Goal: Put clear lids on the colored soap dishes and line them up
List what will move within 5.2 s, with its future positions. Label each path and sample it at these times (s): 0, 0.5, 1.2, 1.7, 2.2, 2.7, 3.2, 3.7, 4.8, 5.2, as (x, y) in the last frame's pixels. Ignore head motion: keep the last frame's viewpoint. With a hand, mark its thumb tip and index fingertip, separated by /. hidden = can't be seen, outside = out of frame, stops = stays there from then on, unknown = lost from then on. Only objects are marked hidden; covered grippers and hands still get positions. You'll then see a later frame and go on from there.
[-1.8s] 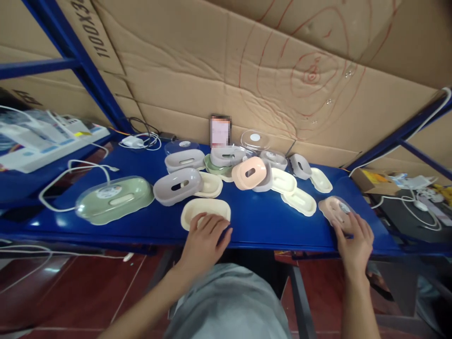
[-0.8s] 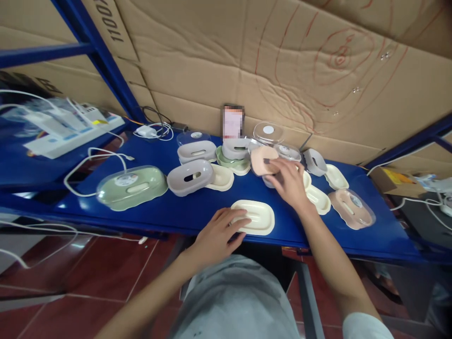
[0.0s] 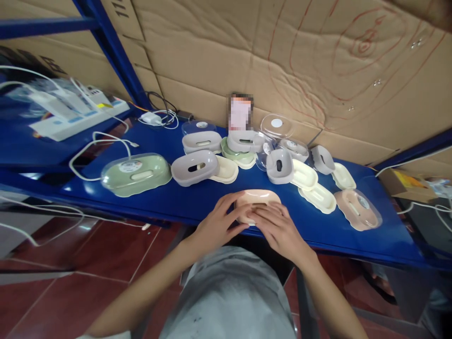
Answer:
peach soap dish: (258, 202) (256, 206) (254, 207) (255, 208) (255, 210) (256, 209) (268, 184) stops
clear lid with sticker: (276, 125) (276, 125) (255, 199) (257, 205) (256, 206) (258, 206) (271, 180) stops
cream soap dish base: (224, 170) (224, 170) (224, 170) (224, 170) (224, 170) (224, 170) (230, 189) (236, 203) hidden hidden
gray soap dish: (194, 167) (194, 167) (194, 167) (194, 167) (194, 167) (194, 167) (194, 167) (218, 186) (238, 201) (240, 205)
left hand: (246, 223)/(251, 207) (243, 221)/(250, 210) (240, 220)/(245, 192) (241, 220)/(248, 198) (242, 224)/(246, 198) (242, 221)/(245, 197) (231, 208)/(238, 202) (214, 200)/(221, 192) (231, 215)/(237, 200) (226, 216)/(236, 206)
right hand: (260, 223)/(246, 215) (258, 174)/(267, 151) (273, 221)/(261, 216) (266, 227)/(256, 215) (271, 226)/(254, 217) (263, 227)/(261, 208) (270, 198)/(271, 181) (241, 225)/(240, 200) (299, 189)/(293, 177) (265, 145)/(266, 129)

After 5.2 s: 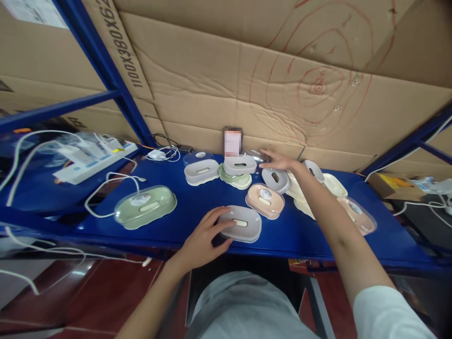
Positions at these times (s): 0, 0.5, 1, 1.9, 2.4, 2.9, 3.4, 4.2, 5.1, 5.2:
gray soap dish: (239, 223) (239, 223) (240, 221) (241, 223) (241, 223) (204, 201) stops
clear lid with sticker: (258, 157) (264, 163) (275, 177) (242, 219) (240, 219) (203, 197) stops
cream soap dish base: (304, 205) (304, 205) (304, 205) (304, 205) (304, 205) (299, 216) (274, 237) (266, 254) hidden hidden
gray soap dish: (275, 179) (275, 179) (275, 179) (275, 179) (275, 179) (275, 179) (275, 179) (267, 235) (260, 234) (261, 233)
clear lid with sticker: hidden hidden hidden hidden hidden hidden hidden (277, 184) (270, 193) (269, 197)
left hand: (228, 236)/(236, 225) (229, 237)/(235, 226) (229, 236)/(234, 217) (231, 237)/(232, 213) (230, 237)/(232, 215) (222, 223)/(226, 205) (257, 246)/(259, 242) (251, 251)/(259, 232) (250, 250)/(255, 239) (250, 250)/(255, 239)
right hand: (258, 166)/(257, 152) (259, 167)/(259, 153) (268, 180)/(267, 160) (256, 238)/(251, 217) (258, 241)/(252, 219) (298, 234)/(295, 225) (288, 219)/(279, 206) (283, 258)/(279, 244) (270, 201)/(266, 188) (268, 210)/(263, 191)

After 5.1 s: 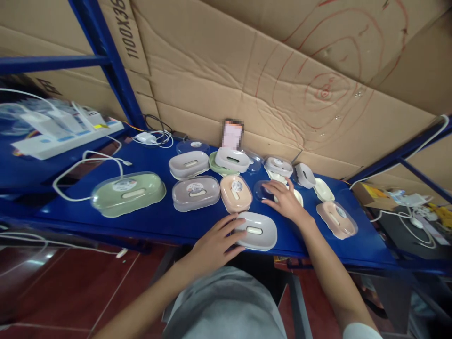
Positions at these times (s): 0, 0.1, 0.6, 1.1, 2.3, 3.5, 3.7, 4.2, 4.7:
gray soap dish: (255, 231) (256, 230) (258, 229) (257, 227) (251, 234) (336, 226) (331, 219) (343, 225) (343, 225)
clear lid with sticker: (266, 191) (265, 195) (266, 189) (269, 203) (253, 229) (336, 222) (333, 216) (343, 222) (343, 222)
cream soap dish base: (297, 197) (297, 197) (297, 197) (297, 197) (297, 197) (297, 197) (297, 197) (268, 227) (258, 231)
gray soap dish: (305, 175) (305, 175) (305, 175) (305, 175) (305, 175) (305, 175) (305, 175) (305, 175) (300, 193)
left hand: (242, 246)/(248, 236) (243, 246)/(248, 235) (243, 244)/(249, 235) (242, 243)/(246, 214) (242, 248)/(247, 215) (238, 239)/(245, 229) (238, 239)/(245, 230) (244, 259)/(254, 238) (239, 241)/(244, 233)
right hand: (264, 198)/(262, 185) (262, 207)/(259, 189) (264, 202)/(260, 181) (271, 222)/(265, 197) (250, 250)/(245, 225) (333, 233)/(341, 219) (323, 223)/(327, 207) (291, 191)/(288, 183) (300, 205)/(300, 197)

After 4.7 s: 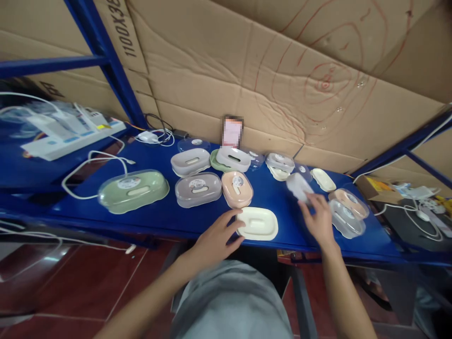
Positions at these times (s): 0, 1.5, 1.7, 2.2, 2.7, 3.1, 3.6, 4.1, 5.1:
gray soap dish: (300, 188) (255, 222) (255, 222) (254, 222) (254, 221) (257, 222) (257, 218) (300, 194) (312, 189)
clear lid with sticker: (280, 160) (280, 160) (278, 159) (266, 204) (256, 218) (259, 219) (258, 214) (302, 191) (314, 186)
cream soap dish base: (280, 173) (280, 173) (280, 173) (280, 173) (280, 173) (280, 173) (280, 173) (280, 173) (273, 216)
gray soap dish: (280, 164) (280, 164) (280, 164) (280, 164) (280, 164) (280, 164) (280, 164) (280, 164) (279, 192)
left hand: (240, 236)/(245, 228) (240, 237)/(247, 226) (242, 237)/(247, 226) (241, 236)/(243, 208) (241, 236)/(243, 217) (242, 238)/(247, 216) (244, 234)/(247, 215) (241, 232)/(246, 215) (252, 241)/(262, 227)
right hand: (300, 200)/(301, 192) (272, 181)/(270, 173) (280, 170)/(286, 158) (285, 219)/(284, 206) (262, 239)/(254, 228) (267, 239)/(262, 223) (267, 234)/(261, 218) (307, 200)/(308, 188) (280, 205)/(278, 196)

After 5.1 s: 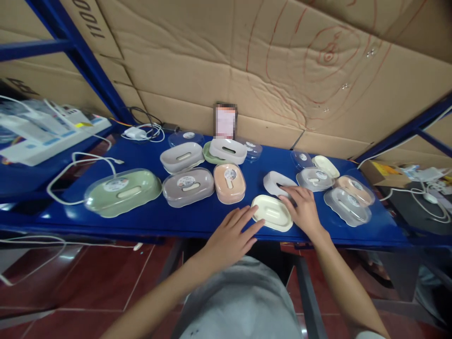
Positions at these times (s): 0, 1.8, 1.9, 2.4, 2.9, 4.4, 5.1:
gray soap dish: (280, 185) (257, 214) (257, 214) (255, 214) (254, 217) (283, 164) (283, 164)
clear lid with sticker: (303, 160) (303, 160) (304, 160) (276, 177) (255, 213) (284, 161) (284, 161)
cream soap dish base: (326, 167) (326, 167) (326, 167) (326, 167) (326, 167) hidden (269, 200)
gray soap dish: (228, 151) (228, 151) (228, 151) (228, 151) (228, 151) (228, 151) (238, 146)
left hand: (253, 236)/(263, 222) (242, 230)/(249, 224) (242, 230)/(249, 224) (242, 230)/(245, 213) (241, 230)/(243, 209) (237, 227)/(245, 220) (230, 160)/(234, 156)
right hand: (281, 198)/(279, 188) (319, 150)/(322, 144) (310, 155)/(313, 150) (283, 184)/(285, 169) (270, 233)/(259, 216) unknown

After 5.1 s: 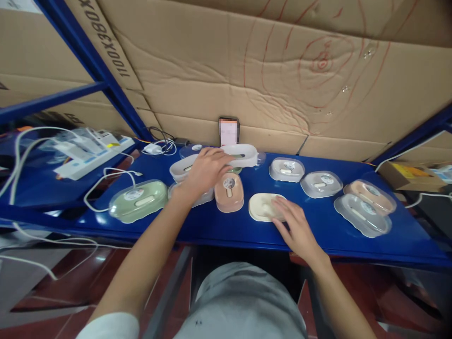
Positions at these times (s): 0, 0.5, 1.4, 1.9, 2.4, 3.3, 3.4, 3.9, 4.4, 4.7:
gray soap dish: (362, 216) (362, 216) (362, 216) (362, 216) (362, 216) (362, 216) (362, 216) (362, 216) (357, 205) (342, 191)
clear lid with sticker: (364, 211) (364, 211) (364, 211) (364, 211) (364, 211) (364, 211) (364, 211) (364, 211) (360, 201) (345, 187)
cream soap dish base: (267, 207) (274, 216) hidden hidden hidden hidden hidden hidden hidden hidden
gray soap dish: (239, 155) (272, 202) (270, 206) (270, 206) (271, 205) (277, 206) (276, 205) (278, 204) (301, 182) (298, 180)
clear lid with sticker: (258, 156) (258, 156) (258, 156) (258, 156) (257, 157) (276, 201) (277, 202) (279, 200) (302, 178) (300, 176)
left hand: (231, 168)/(236, 165) (266, 216)/(271, 211) (210, 168)/(217, 163) (225, 161)/(229, 154) (255, 163)/(260, 155) (281, 220)/(285, 205) (275, 218)/(279, 200) (273, 214)/(276, 198) (297, 190)/(300, 175) (261, 165)/(262, 158)
right hand: (275, 221)/(271, 201) (284, 222)/(278, 207) (284, 223)/(276, 213) (283, 223)/(276, 213) (284, 223)/(276, 212) (286, 220)/(287, 199) (286, 220)/(286, 199) (296, 217)/(297, 198) (362, 210)/(372, 198) (345, 194)/(354, 180)

